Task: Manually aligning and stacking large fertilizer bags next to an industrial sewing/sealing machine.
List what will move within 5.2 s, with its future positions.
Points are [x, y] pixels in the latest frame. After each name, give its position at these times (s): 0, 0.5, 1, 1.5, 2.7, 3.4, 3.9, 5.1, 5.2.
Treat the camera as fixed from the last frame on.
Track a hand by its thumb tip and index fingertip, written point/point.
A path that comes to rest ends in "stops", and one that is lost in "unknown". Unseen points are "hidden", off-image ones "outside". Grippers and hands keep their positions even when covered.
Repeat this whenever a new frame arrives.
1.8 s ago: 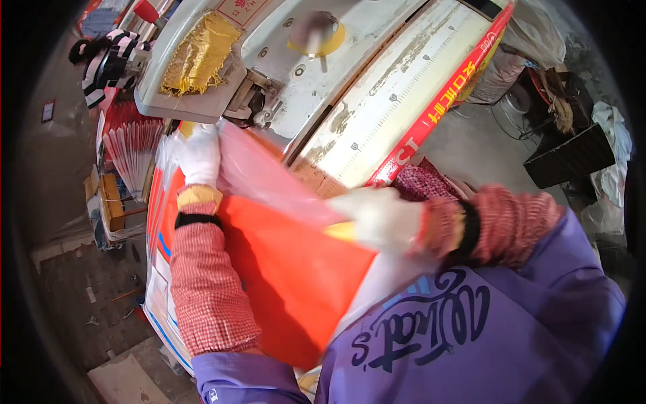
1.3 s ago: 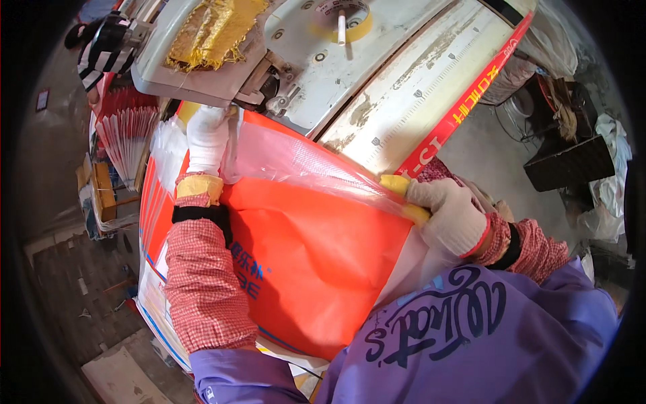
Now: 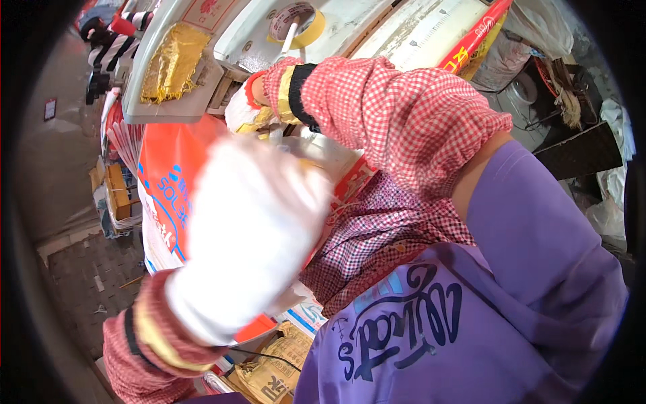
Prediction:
orange and white fertilizer bag with clear liner: [182, 202] [212, 218] [184, 232] [215, 249] [183, 206] [152, 205] [170, 219] [126, 195] [124, 202]
left hand: [288, 190]/[283, 188] [221, 217]/[241, 212] [296, 371]/[287, 365] [363, 338]/[348, 336] [370, 297]/[353, 291] [286, 293]/[285, 262] [352, 267]/[329, 267] [207, 213]/[199, 213] [204, 242]/[195, 244]
right hand: [258, 134]/[255, 126] [257, 139]/[248, 132] [243, 160]/[243, 148] [259, 159]/[269, 145] [233, 147]/[231, 159] [238, 176]/[229, 187] [236, 179]/[233, 170] [242, 179]/[219, 148] [239, 174]/[215, 150]

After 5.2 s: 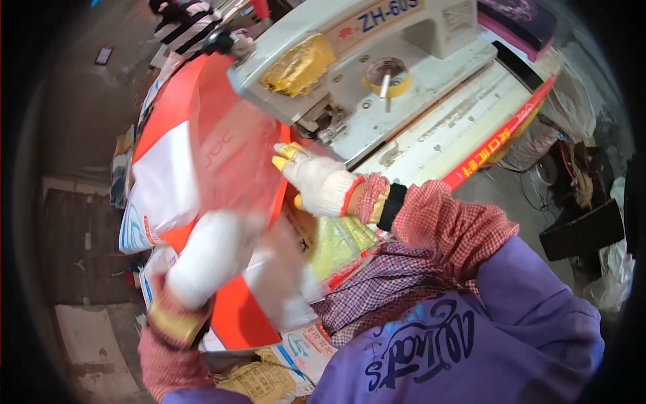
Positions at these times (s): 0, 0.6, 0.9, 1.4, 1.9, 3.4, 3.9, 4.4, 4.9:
orange and white fertilizer bag with clear liner: [182, 167] [180, 200] [199, 210] [201, 218] [207, 268] [234, 286] [219, 325] [224, 313] [231, 326]
left hand: [255, 235]/[245, 235] [151, 227]/[142, 198] [222, 279]/[191, 256] [195, 283]/[194, 277] [207, 326]/[204, 316] [242, 177]/[234, 173] [271, 385]/[264, 374] [266, 366]/[269, 354] [281, 371]/[285, 361]
right hand: [300, 188]/[283, 158] [258, 172]/[256, 168] [313, 119]/[311, 122] [318, 180]/[312, 172] [325, 342]/[321, 337] [280, 237]/[279, 229] [280, 263]/[276, 257] [287, 216]/[273, 196] [318, 241]/[296, 228]

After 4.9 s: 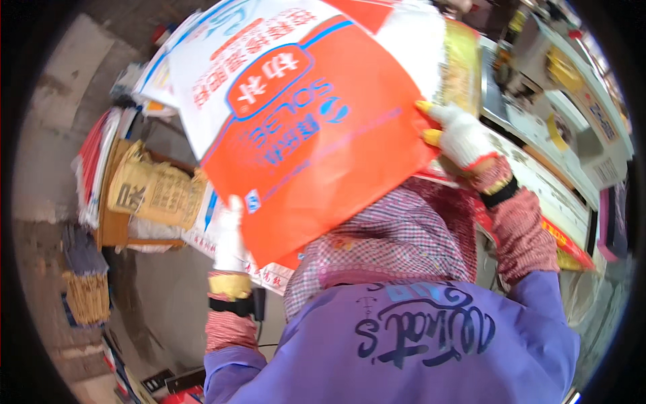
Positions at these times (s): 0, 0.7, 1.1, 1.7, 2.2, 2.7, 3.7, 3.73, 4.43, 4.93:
orange and white fertilizer bag with clear liner: [278, 96] [229, 217] [242, 218] [264, 215] stops
orange and white fertilizer bag with clear liner: [264, 52] [264, 52] [264, 52] [264, 52] [264, 52] [261, 52] [263, 58] [265, 55] [246, 68] [255, 91]
left hand: [235, 197]/[247, 193] [293, 277]/[291, 278] [289, 278]/[290, 281] [294, 269]/[290, 269] [363, 127]/[359, 110] [328, 137]/[323, 130] [317, 68]/[311, 71] [314, 65]/[309, 69] [161, 17]/[155, 21] outside
right hand: [429, 134]/[423, 107] [348, 198]/[345, 197] [339, 182]/[336, 178] [341, 196]/[334, 186] [361, 215]/[353, 205] [375, 96]/[364, 122] [408, 73]/[401, 79] [408, 71]/[401, 78] [386, 12]/[380, 22] [296, 24]/[300, 8]

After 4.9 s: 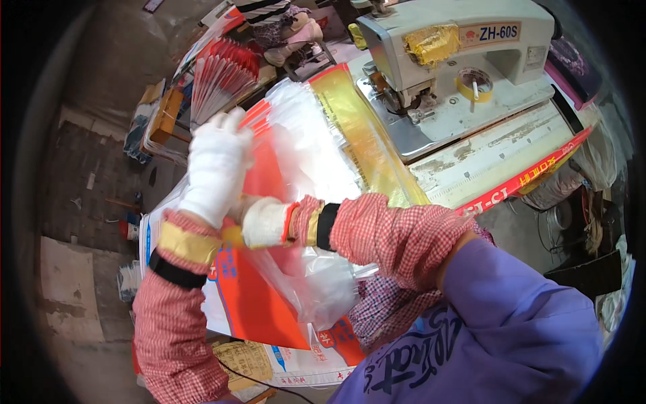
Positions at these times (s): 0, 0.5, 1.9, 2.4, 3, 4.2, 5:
orange and white fertilizer bag with clear liner: [237, 268] [228, 249] [253, 222] [330, 255] [329, 258] [323, 207] [272, 151]
left hand: [244, 149]/[242, 135] [190, 117]/[186, 120] [229, 33]/[218, 41] [359, 98]/[359, 93] [355, 102]/[358, 97] [427, 131]/[428, 128] [450, 215]/[446, 205]
right hand: [219, 240]/[209, 215] [263, 245]/[240, 223] [368, 197]/[365, 189] [472, 232]/[462, 226] [471, 240]/[465, 226] [393, 133]/[389, 131] [380, 132]/[375, 132]

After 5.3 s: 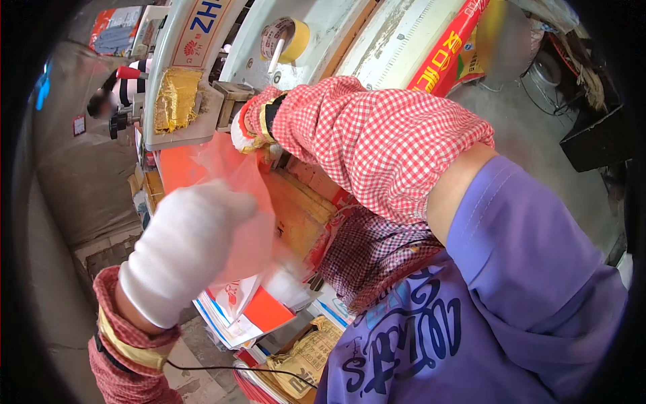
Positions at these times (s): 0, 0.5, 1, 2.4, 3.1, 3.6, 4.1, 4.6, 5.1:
orange and white fertilizer bag with clear liner: [217, 192] [211, 217] [209, 232] [199, 220] [193, 223] [183, 209] [193, 210] [165, 199] [157, 269]
left hand: [223, 223]/[244, 212] [263, 361]/[234, 341] [317, 317]/[309, 309] [333, 294]/[327, 280] [310, 317]/[301, 313] [326, 268]/[317, 261] [333, 298]/[315, 290] [251, 153]/[247, 154] [129, 312]/[125, 306]
right hand: [246, 160]/[249, 156] [243, 165]/[246, 161] [286, 237]/[286, 229] [256, 176]/[262, 163] [281, 169]/[277, 182] [290, 170]/[290, 179] [284, 174]/[286, 164] [257, 164]/[258, 161] [232, 177]/[230, 170]

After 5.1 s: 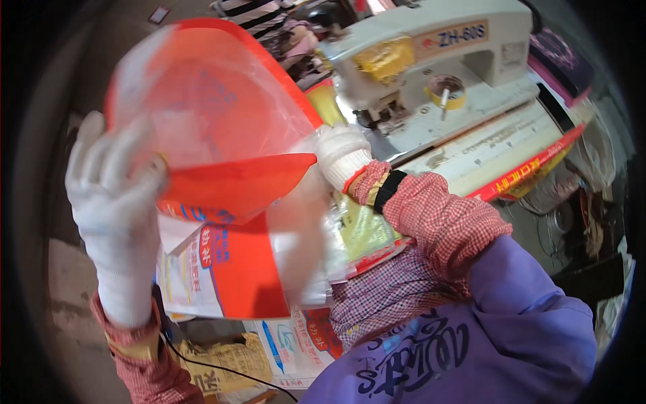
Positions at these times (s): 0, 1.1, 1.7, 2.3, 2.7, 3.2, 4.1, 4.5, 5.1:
orange and white fertilizer bag with clear liner: [207, 167] [230, 231] [232, 264] [262, 277] [272, 258] [253, 280] [257, 281] [268, 300] [304, 351]
left hand: [138, 177]/[146, 164] [195, 291]/[193, 286] [188, 305]/[186, 310] [298, 177]/[293, 180] [306, 119]/[297, 130] [232, 359]/[223, 347] [284, 355]/[291, 348] [340, 360]/[343, 364] [374, 374]/[375, 375]
right hand: [326, 151]/[326, 144] [360, 279]/[344, 278] [350, 156]/[356, 147] [352, 233]/[351, 216] [307, 208]/[303, 197] [392, 224]/[387, 221] [385, 212]/[361, 194] [383, 258]/[366, 247] [335, 285]/[328, 285]

